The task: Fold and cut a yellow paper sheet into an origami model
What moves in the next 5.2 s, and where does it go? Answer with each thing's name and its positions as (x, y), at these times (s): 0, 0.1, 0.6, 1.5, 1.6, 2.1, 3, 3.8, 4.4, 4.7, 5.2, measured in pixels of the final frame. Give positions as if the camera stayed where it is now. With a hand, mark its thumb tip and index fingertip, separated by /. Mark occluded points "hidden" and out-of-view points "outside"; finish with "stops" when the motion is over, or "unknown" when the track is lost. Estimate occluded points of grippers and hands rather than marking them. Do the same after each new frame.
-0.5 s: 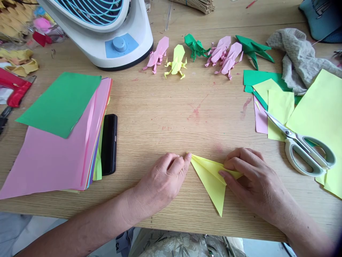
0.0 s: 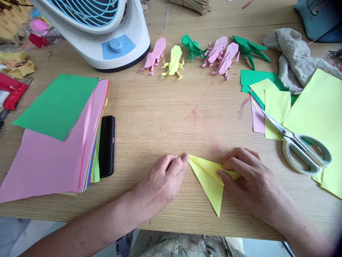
left hand: (178, 174)/(189, 157) (177, 173)/(188, 157) (177, 173)/(189, 156) (178, 173)/(189, 156) (179, 174)/(190, 157) (179, 172)/(191, 158) (178, 172)/(197, 158) (183, 174)/(202, 163) (187, 178)/(204, 164) (185, 176)/(206, 165) (187, 177)/(211, 168)
right hand: (222, 170)/(226, 176) (222, 170)/(227, 176) (224, 170)/(227, 177) (223, 168)/(226, 174) (223, 168)/(225, 173) (222, 169)/(226, 174) (224, 168)/(228, 175) (225, 168)/(228, 172) (227, 166)/(228, 170) (228, 166)/(229, 169) (229, 167)/(227, 164)

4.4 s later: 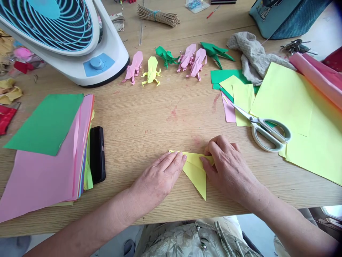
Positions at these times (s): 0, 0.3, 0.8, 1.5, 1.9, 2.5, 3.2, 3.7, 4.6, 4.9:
left hand: (172, 172)/(186, 158) (171, 171)/(189, 158) (172, 171)/(192, 160) (199, 186)/(200, 160) (199, 186)/(200, 160) (199, 187)/(200, 160) (197, 189)/(201, 161) (197, 185)/(201, 161) stops
right hand: (206, 156)/(207, 160) (207, 156)/(208, 158) (208, 156)/(206, 154) (213, 155)/(215, 158) (212, 154)/(217, 158) (214, 152)/(218, 159) (220, 153)/(217, 154) (201, 193)/(202, 168) (207, 190)/(208, 165) (204, 191)/(203, 165)

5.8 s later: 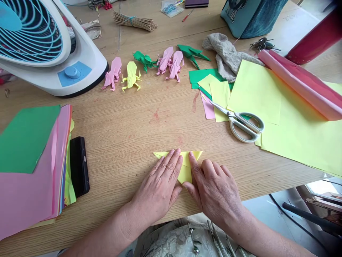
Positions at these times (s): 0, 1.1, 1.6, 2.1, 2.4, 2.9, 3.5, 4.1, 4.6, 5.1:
folded yellow origami paper: (185, 164) (188, 166) (186, 167) (179, 165) (174, 166) (173, 162) (180, 170) (171, 164) (175, 163) (178, 164)
left hand: (181, 183)/(185, 159) (187, 187)/(189, 161) (182, 162)/(180, 155) (182, 157)/(183, 157) (180, 157)/(175, 162) (178, 156)/(167, 169) (183, 161)/(172, 170) (180, 160)/(174, 157) (181, 160)/(174, 158) (181, 159)/(173, 163)
right hand: (184, 182)/(189, 157) (191, 180)/(195, 157) (199, 173)/(201, 159) (187, 161)/(190, 166) (176, 157)/(181, 156) (174, 161)/(169, 149) (184, 153)/(175, 159) (174, 162)/(182, 158) (176, 162)/(183, 159) (183, 161)/(186, 156)

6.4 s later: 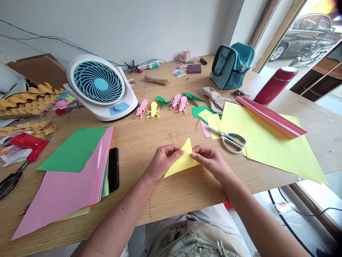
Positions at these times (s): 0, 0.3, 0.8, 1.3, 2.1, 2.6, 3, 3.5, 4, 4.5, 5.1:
folded yellow origami paper: (184, 160) (192, 177) (188, 161) (182, 163) (184, 160) (188, 168) (193, 173) (190, 173) (192, 177) stops
white-handled scissors: (228, 138) (228, 138) (228, 138) (228, 138) (228, 138) (232, 140) (215, 179) (217, 180) (212, 189) (211, 188) (210, 187)
left hand: (183, 150)/(184, 158) (192, 160)/(195, 156) (186, 154)/(182, 155) (179, 148)/(179, 154) (185, 157)/(182, 156) (187, 159)/(187, 158) (191, 160)/(191, 163) (185, 154)/(185, 159) (189, 157)/(187, 168) stops
right hand: (191, 155)/(192, 160) (192, 161)/(191, 168) (200, 149)/(190, 159) (187, 167)/(199, 172) (215, 143)/(211, 144) (233, 144)/(237, 142) (211, 186)/(213, 187) (214, 183)/(209, 192) (206, 193)/(213, 204) (204, 191)/(210, 202) (206, 190)/(211, 202)

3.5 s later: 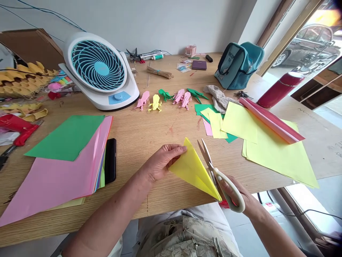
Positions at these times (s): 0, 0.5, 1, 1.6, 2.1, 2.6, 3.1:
folded yellow origami paper: (193, 169) (194, 173) (194, 175) (194, 175) (191, 163) (188, 152) (177, 150)
white-handled scissors: (220, 178) (214, 186) (213, 185) (211, 184) (220, 153) (228, 147) (228, 147)
left hand: (189, 149)/(188, 155) (193, 153)/(189, 164) (193, 155)/(191, 164) (195, 155)/(190, 166) (191, 148)/(188, 156) (186, 143)/(184, 145) (182, 145)/(179, 144)
right hand: (217, 180)/(209, 189) (208, 190)/(213, 201) (206, 187)/(210, 198) (208, 187)/(210, 199) (219, 160)/(223, 161) (214, 151)/(210, 146) (184, 152)/(194, 157)

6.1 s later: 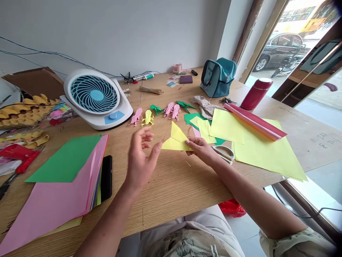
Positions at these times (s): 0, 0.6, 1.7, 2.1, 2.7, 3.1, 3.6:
folded yellow origami paper: (177, 141) (175, 138) (182, 144) (178, 146) (175, 144) (176, 145) (179, 148)
left hand: (160, 144)/(152, 131) (169, 142)/(165, 141) (174, 147)/(173, 140) (190, 167)/(172, 134) (174, 151)/(173, 135) (176, 153)/(175, 137) (177, 157)/(175, 139)
right hand: (185, 141)/(185, 149) (192, 137)/(180, 136) (183, 146)/(184, 146) (180, 148)/(179, 146) (181, 146)/(180, 145) (181, 148)/(176, 144) (181, 145)/(180, 145)

